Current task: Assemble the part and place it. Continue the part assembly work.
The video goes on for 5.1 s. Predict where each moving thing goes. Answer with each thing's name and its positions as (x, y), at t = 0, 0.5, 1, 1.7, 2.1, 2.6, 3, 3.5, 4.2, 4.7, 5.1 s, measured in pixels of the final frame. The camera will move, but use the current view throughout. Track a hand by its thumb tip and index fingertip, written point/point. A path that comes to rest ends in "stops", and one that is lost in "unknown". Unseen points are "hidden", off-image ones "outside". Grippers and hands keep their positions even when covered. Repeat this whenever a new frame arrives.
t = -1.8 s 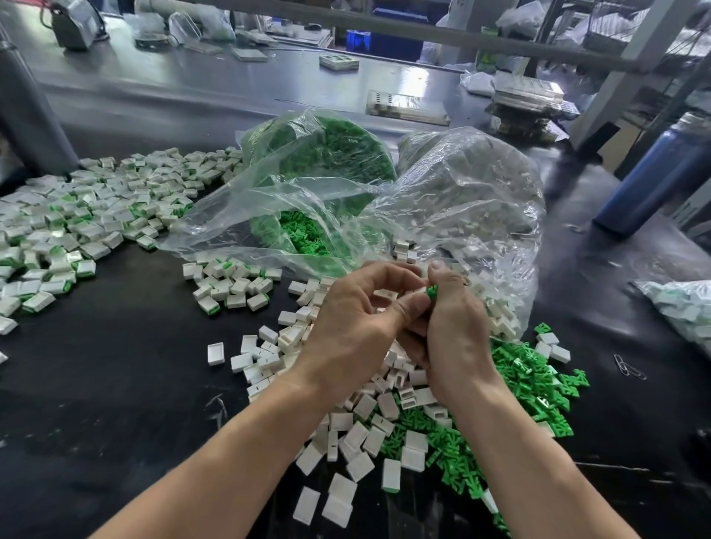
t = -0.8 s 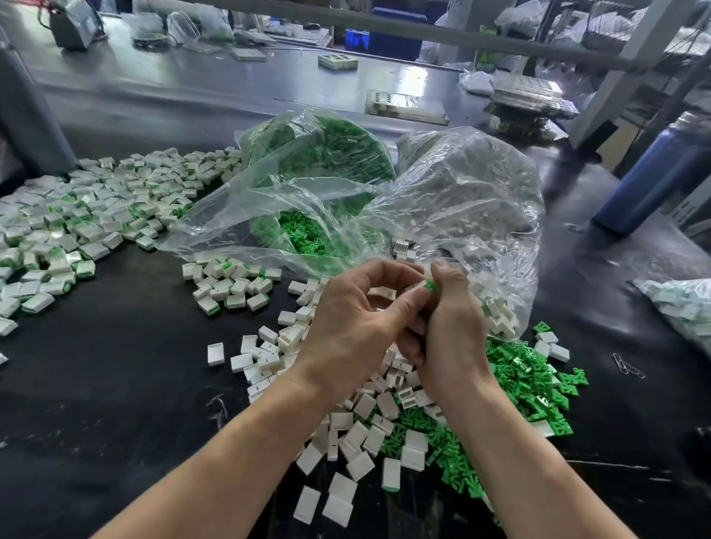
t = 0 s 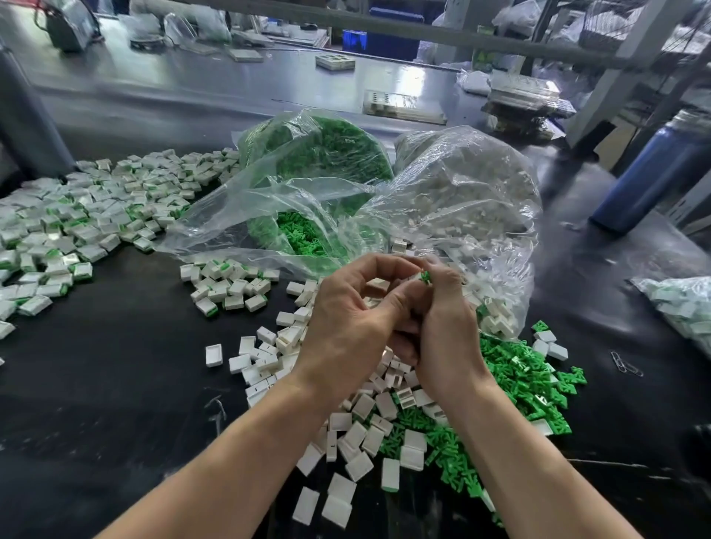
white housing with green insert: (422, 277) (421, 280) (420, 280) (324, 264) hidden hidden hidden hidden hidden hidden hidden
white plastic housing: hidden hidden hidden hidden hidden hidden (343, 295) (346, 280) (378, 283) (386, 289) (382, 283)
green plastic insert: hidden hidden hidden hidden hidden hidden hidden hidden (418, 297) (403, 301) (402, 287)
left hand: (419, 287)/(417, 282) (420, 289)/(419, 286) (421, 290)/(420, 285) (329, 270)/(329, 262) (245, 267)/(245, 259) (329, 287)/(320, 286) (352, 305)/(345, 299) (349, 288)/(344, 280) (384, 292)/(380, 285) (400, 296)/(390, 288) (395, 293)/(386, 283)
right hand: (428, 255)/(379, 268) (427, 273)/(380, 272) (423, 274)/(378, 275) (437, 268)/(425, 317) (432, 296)/(436, 314) (427, 306)/(433, 309) (426, 307)/(427, 307) (416, 321)/(444, 336) (426, 287)/(421, 295) (409, 284)/(400, 302) (413, 288)/(404, 286)

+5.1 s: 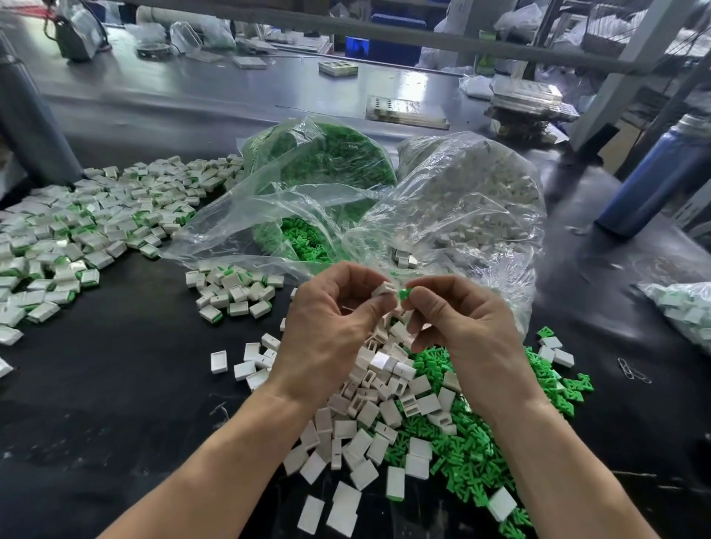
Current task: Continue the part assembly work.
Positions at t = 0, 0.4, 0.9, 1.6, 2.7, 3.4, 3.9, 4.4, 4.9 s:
white plastic housing: (384, 290) (387, 294) (390, 298) (392, 295) (391, 303) (393, 294) (394, 291) (397, 291) (427, 301)
green plastic insert: (404, 293) (401, 293) (399, 297) (401, 297) (398, 304) (402, 295) (404, 291) (406, 291) (436, 301)
left hand: (397, 300)/(389, 290) (398, 304)/(396, 295) (397, 307)/(400, 297) (397, 305)/(395, 299) (391, 310)/(394, 307) (394, 303)/(398, 300) (395, 300)/(399, 298) (400, 299)/(400, 293) (428, 312)/(428, 304)
right hand: (415, 295)/(407, 293) (415, 296)/(407, 290) (407, 303)/(403, 296) (404, 307)/(403, 300) (400, 314)/(398, 309) (406, 304)/(405, 297) (409, 300)/(403, 292) (415, 295)/(405, 290) (439, 267)/(396, 314)

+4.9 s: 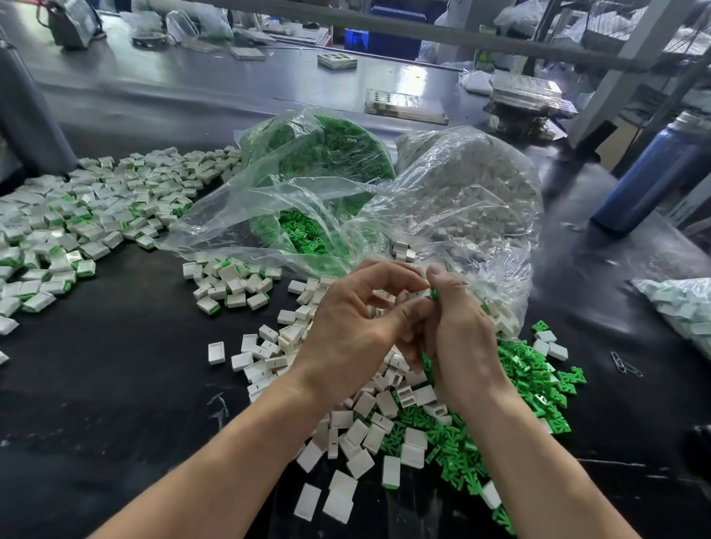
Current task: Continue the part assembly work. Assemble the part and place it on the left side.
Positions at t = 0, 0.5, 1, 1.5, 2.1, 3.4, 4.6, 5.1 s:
white plastic housing: (424, 293) (428, 295) (424, 293) (423, 292) (394, 279) hidden hidden hidden
green plastic insert: (433, 293) (436, 295) (431, 290) (417, 285) (401, 279) hidden hidden hidden
left hand: (425, 305)/(426, 296) (430, 306)/(432, 298) (426, 302)/(426, 298) (425, 300)/(427, 296) (402, 290)/(399, 282) (364, 298)/(361, 297) (380, 290)/(381, 275) (396, 295)/(393, 278)
right hand: (436, 260)/(393, 306) (439, 273)/(390, 272) (437, 272)/(386, 273) (439, 266)/(386, 273) (409, 282)/(404, 279) (417, 325)/(431, 333) (419, 293)/(425, 288) (418, 289)/(415, 273)

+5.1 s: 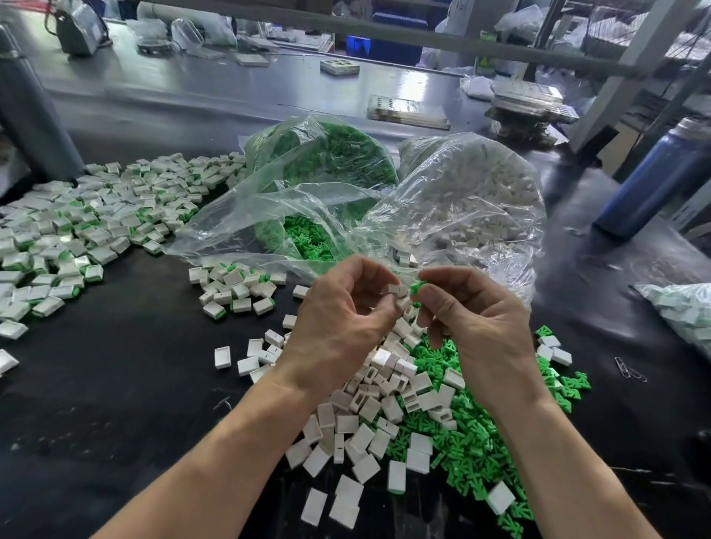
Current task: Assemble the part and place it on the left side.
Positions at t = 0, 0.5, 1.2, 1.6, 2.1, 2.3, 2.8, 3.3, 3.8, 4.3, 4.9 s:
white plastic housing: (397, 290) (397, 290) (395, 293) (394, 292) (391, 283) (388, 283) (411, 284) (405, 273) (419, 281) (414, 282) (410, 282)
green plastic insert: (417, 289) (416, 285) (410, 295) (410, 293) (401, 283) (399, 283) (422, 286) (413, 273) (427, 280) (421, 281) (415, 281)
left hand: (401, 300)/(398, 284) (401, 304)/(398, 290) (399, 307)/(403, 294) (400, 303)/(401, 289) (390, 290)/(393, 288) (386, 290)/(389, 286) (412, 290)/(413, 283) (410, 285)/(411, 279) (419, 293)/(420, 288) (419, 293)/(420, 289) (413, 291)/(416, 289)
right hand: (423, 295)/(419, 279) (423, 295)/(420, 282) (411, 306)/(411, 290) (414, 301)/(411, 293) (404, 294)/(400, 290) (400, 294)/(396, 289) (438, 257)/(394, 311) (417, 240)/(390, 292) (432, 259)/(397, 297) (428, 266)/(394, 296) (421, 267)/(384, 290)

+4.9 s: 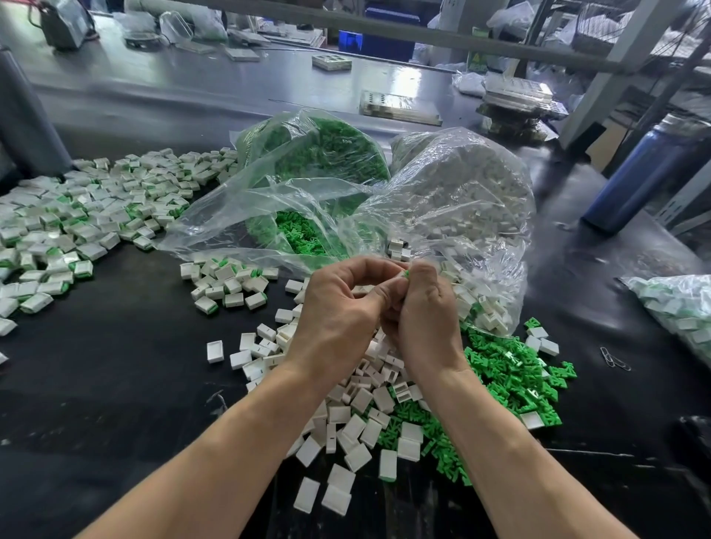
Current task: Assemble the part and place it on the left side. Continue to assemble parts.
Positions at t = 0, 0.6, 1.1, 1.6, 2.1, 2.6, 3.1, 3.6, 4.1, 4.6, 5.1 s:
white plastic housing: (400, 275) (402, 273) (381, 272) hidden hidden hidden hidden hidden hidden hidden hidden
green plastic insert: (405, 273) (409, 273) (386, 269) hidden hidden hidden hidden hidden hidden hidden hidden
white plastic housing: hidden hidden hidden hidden hidden hidden hidden (356, 296) (371, 276) (376, 276) (383, 274)
left hand: (403, 283)/(406, 282) (402, 282)/(404, 282) (388, 281)/(384, 278) (272, 271)/(276, 265) (257, 262)/(250, 264) (354, 295)/(353, 290) (361, 304)/(373, 287) (366, 306)/(363, 291) (370, 287)/(377, 250) (377, 287)/(385, 265) (383, 272)/(376, 267)
right hand: (411, 260)/(374, 282) (417, 247)/(379, 289) (391, 272)/(392, 272) (416, 283)/(425, 309) (427, 305)/(434, 311) (409, 314)/(421, 321) (417, 294)/(419, 301) (417, 284)/(425, 288) (394, 288)/(395, 275) (391, 287)/(391, 270) (397, 281)/(402, 267)

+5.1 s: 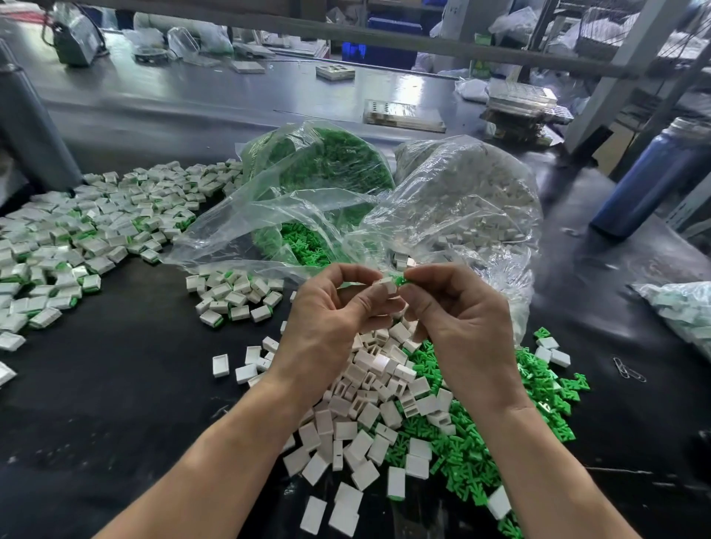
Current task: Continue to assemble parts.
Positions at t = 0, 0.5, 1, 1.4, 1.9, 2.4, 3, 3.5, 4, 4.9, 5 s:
white plastic housing: (388, 286) (389, 289) (386, 291) (386, 298) (385, 296) (384, 295) (418, 304) (424, 305) (423, 308) (400, 288) (385, 281)
green plastic insert: (400, 280) (396, 294) (394, 291) (393, 298) hidden hidden (428, 306) (432, 304) (424, 298) (410, 288) (394, 279)
left hand: (388, 284)/(381, 279) (387, 299)/(381, 292) (387, 298)/(388, 289) (381, 307)/(384, 300) (376, 305)/(385, 298) (378, 303)/(384, 301) (418, 312)/(420, 302) (425, 314)/(426, 303) (423, 320)/(426, 308) (405, 302)/(405, 291) (391, 294)/(391, 284)
right hand: (402, 293)/(407, 279) (400, 306)/(397, 292) (401, 296)/(394, 296) (394, 307)/(393, 302) (394, 306)/(393, 295) (393, 307)/(390, 295) (429, 262)/(388, 310) (427, 267)/(380, 283) (427, 277)/(381, 291) (446, 260)/(397, 311) (432, 266)/(402, 293)

